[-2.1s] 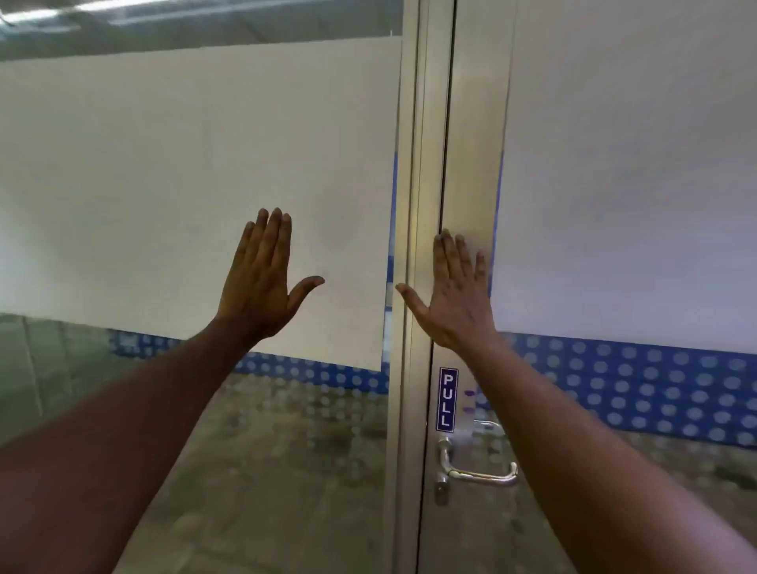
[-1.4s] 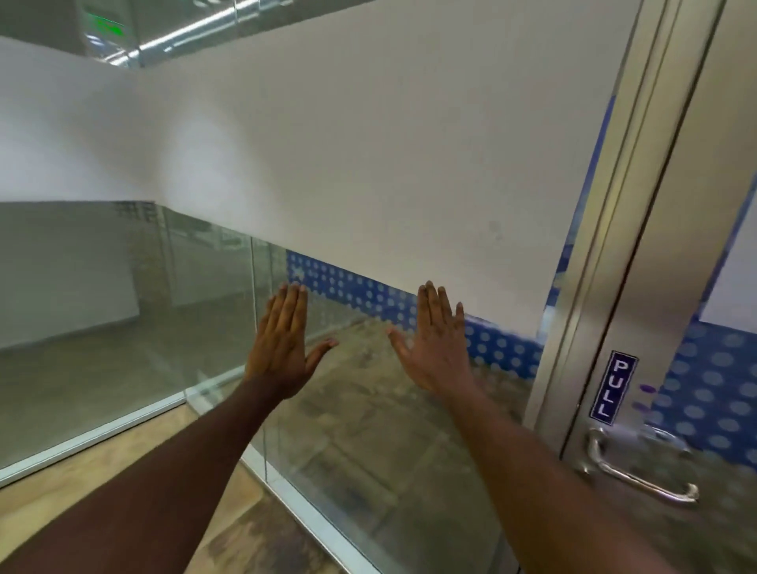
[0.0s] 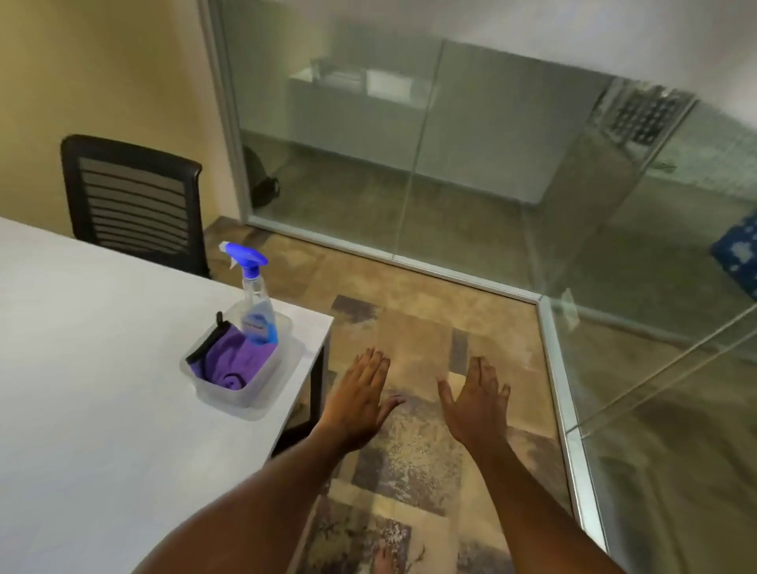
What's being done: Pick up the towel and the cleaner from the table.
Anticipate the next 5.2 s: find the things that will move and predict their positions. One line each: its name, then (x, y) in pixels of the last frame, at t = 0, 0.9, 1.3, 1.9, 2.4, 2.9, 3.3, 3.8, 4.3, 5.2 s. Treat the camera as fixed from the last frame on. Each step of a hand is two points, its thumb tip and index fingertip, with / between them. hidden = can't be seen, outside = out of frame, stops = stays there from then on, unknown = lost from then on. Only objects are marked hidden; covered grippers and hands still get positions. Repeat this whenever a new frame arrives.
purple towel with black trim: (232, 357) (232, 357) (232, 357) (228, 360) (223, 359) (227, 353) (229, 350) (228, 345) (228, 334) (201, 335)
left hand: (406, 396)/(386, 356) (276, 360)/(245, 356) (240, 356)/(224, 355) (205, 363)/(195, 359) (205, 370)/(181, 364) (213, 364)/(199, 366) (203, 360)/(205, 383) (207, 355)/(226, 373) (197, 343)/(219, 343) (163, 334)/(178, 318)
right hand: (441, 378)/(476, 360) (310, 362)/(325, 344) (276, 341)/(290, 335) (255, 349)/(277, 344) (243, 354)/(263, 339) (251, 337)/(267, 324) (258, 329)/(266, 324) (248, 323)/(259, 321) (250, 317)/(245, 311) (263, 295)/(275, 293)

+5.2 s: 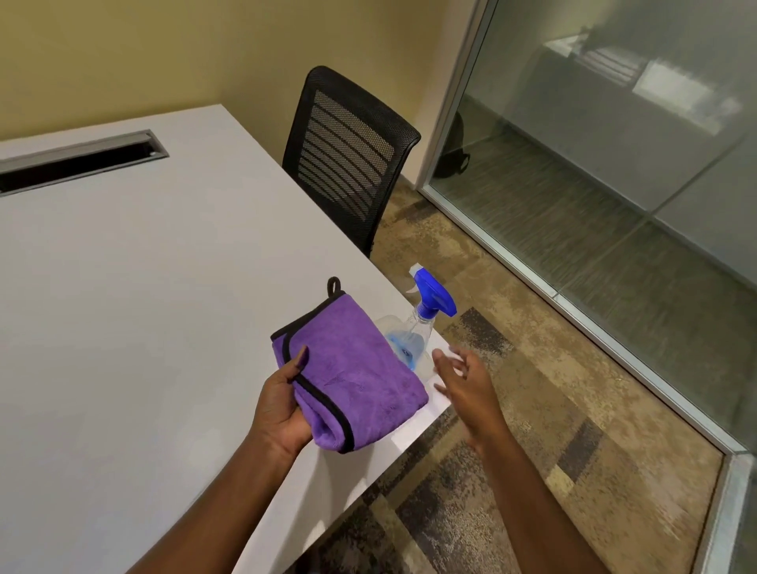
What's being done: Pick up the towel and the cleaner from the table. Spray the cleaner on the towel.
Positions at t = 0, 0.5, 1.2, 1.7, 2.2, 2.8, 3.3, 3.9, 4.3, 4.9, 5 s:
purple towel with black trim: (349, 372) (320, 362) (310, 348) (316, 347) (316, 350) (325, 351) (328, 356) (319, 349) (323, 343) (311, 340) (304, 343)
spray bottle of blue cleaner: (415, 330) (411, 334) (426, 316) (405, 421) (412, 455) (422, 496) (425, 490) (436, 422) (431, 431) (436, 412) (441, 392)
left hand: (314, 351)/(336, 345) (277, 336)/(307, 328) (269, 320)/(298, 314) (284, 314)/(314, 309) (288, 316)/(320, 313) (291, 317)/(319, 310) (297, 320)/(326, 316) (282, 316)/(311, 311) (287, 309)/(317, 307) (270, 308)/(300, 302) (262, 311)/(292, 304)
right hand: (433, 353)/(444, 348) (410, 314)/(416, 300) (421, 275)/(415, 276) (364, 344)/(355, 361) (349, 377)/(351, 381) (354, 419)/(359, 438) (372, 406)/(376, 424) (412, 342)/(405, 343) (375, 354)/(377, 373) (400, 348)/(397, 345) (413, 341)/(412, 325)

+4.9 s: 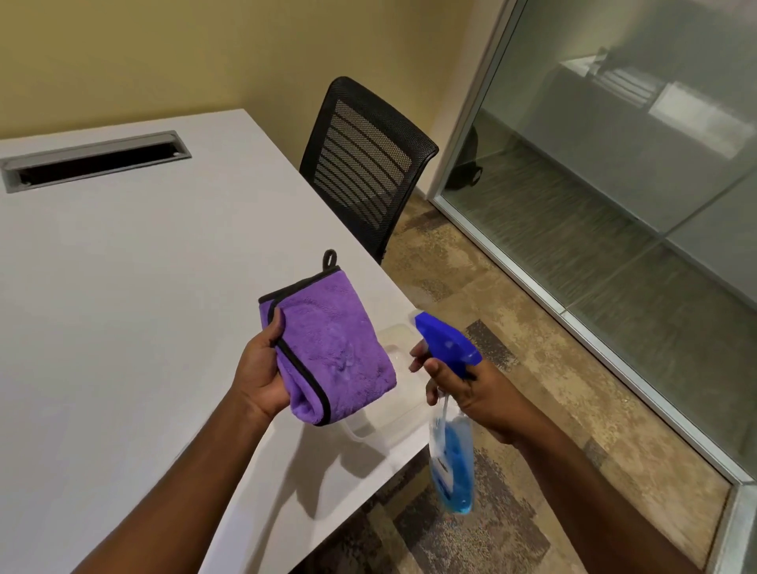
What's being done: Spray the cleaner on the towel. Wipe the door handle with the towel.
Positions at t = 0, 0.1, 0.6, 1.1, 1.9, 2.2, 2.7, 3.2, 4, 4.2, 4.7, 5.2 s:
purple towel with black trim: (328, 346) (321, 348) (302, 360) (303, 364) (312, 372) (318, 373) (327, 382) (342, 391) (422, 478) (438, 488) (482, 496) outside
spray bottle of blue cleaner: (450, 424) (456, 405) (445, 361) (433, 332) (423, 339) stops
left hand: (289, 312)/(317, 307) (281, 314)/(310, 309) (260, 326)/(289, 321) (264, 327)/(290, 322) (266, 337)/(297, 332) (269, 335)/(301, 331) (278, 348)/(310, 341) (293, 356)/(326, 350) (368, 436)/(408, 431) (395, 445)/(423, 433) (478, 438)/(478, 426) (556, 550)/(552, 561)
right hand: (418, 358)/(413, 355) (430, 353)/(429, 336) (430, 324)/(438, 301) (420, 313)/(428, 288) (416, 330)/(419, 301) (417, 330)/(413, 295) (415, 350)/(415, 310) (451, 371)/(468, 337) (511, 450)/(457, 451) (511, 471)/(462, 456) (527, 504)/(517, 494) outside

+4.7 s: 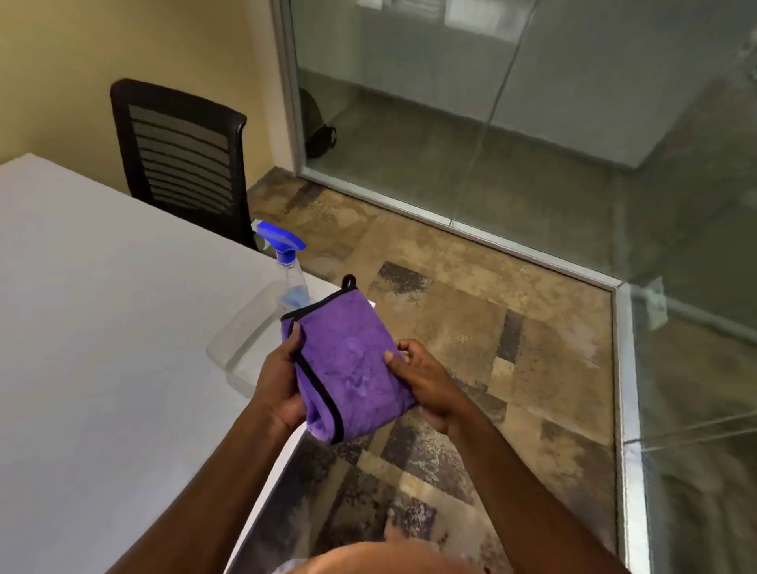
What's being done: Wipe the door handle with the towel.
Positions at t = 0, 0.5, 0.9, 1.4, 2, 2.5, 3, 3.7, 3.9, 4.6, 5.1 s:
purple towel with black trim: (348, 366) (418, 426) (521, 517) outside outside hidden hidden hidden hidden hidden hidden
left hand: (312, 321)/(332, 319) (406, 371)/(418, 383) (510, 452)/(516, 464) outside outside unknown
right hand: (381, 353)/(381, 353) (454, 424)/(454, 425) (560, 531)/(574, 539) outside outside unknown

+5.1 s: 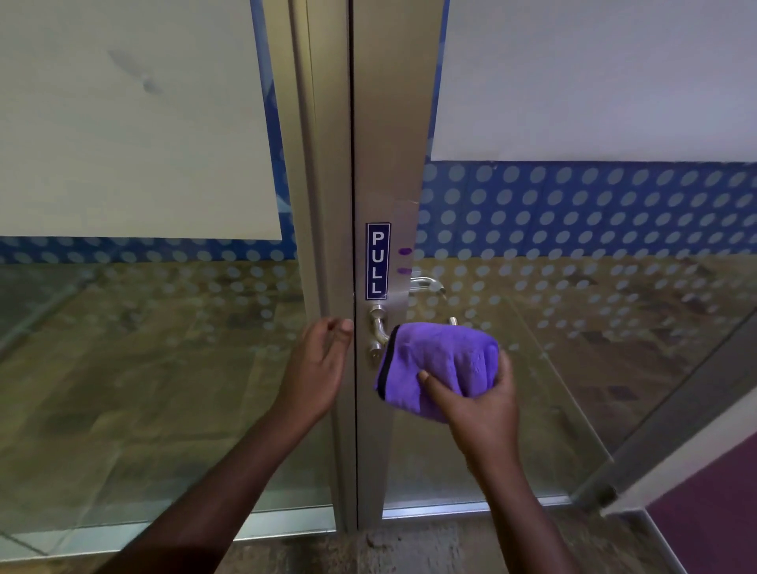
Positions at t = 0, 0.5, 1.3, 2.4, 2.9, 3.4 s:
purple towel with black trim: (436, 368) (434, 244) (418, 270) (500, 337) (471, 331) (451, 336)
left hand: (351, 318)/(350, 324) (335, 267)/(314, 210) (344, 260)/(318, 214) (342, 263)/(319, 215) (341, 264)/(318, 218) (349, 263)/(315, 218)
right hand: (422, 376)/(462, 346) (437, 265)/(428, 234) (412, 288)/(401, 278) (511, 354)/(508, 313) (468, 355)/(473, 314) (446, 370)/(454, 318)

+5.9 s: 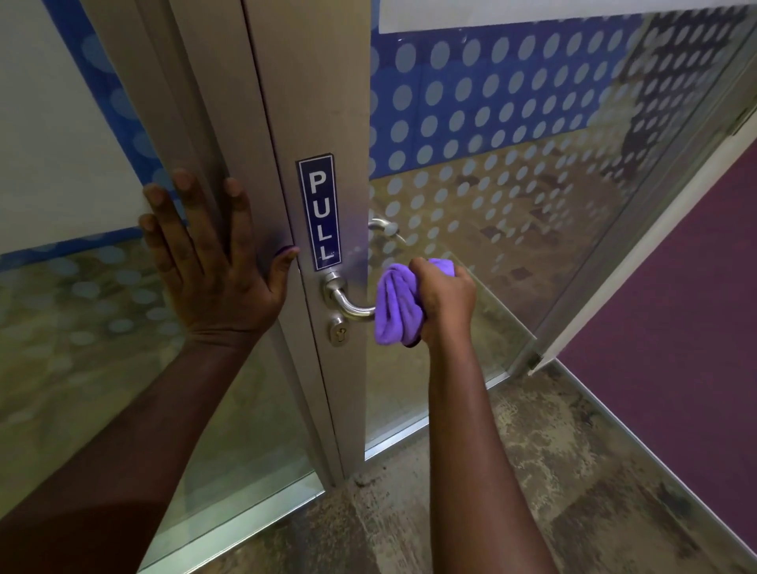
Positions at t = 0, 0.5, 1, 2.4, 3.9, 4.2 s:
purple towel with black trim: (405, 302) (413, 305) (401, 307) (329, 328) (322, 406) (346, 408)
right hand: (408, 264)/(415, 267) (411, 269)/(414, 269) (412, 264)/(420, 271) (353, 291)/(384, 305) (308, 364)/(332, 358) (330, 374)/(333, 363)

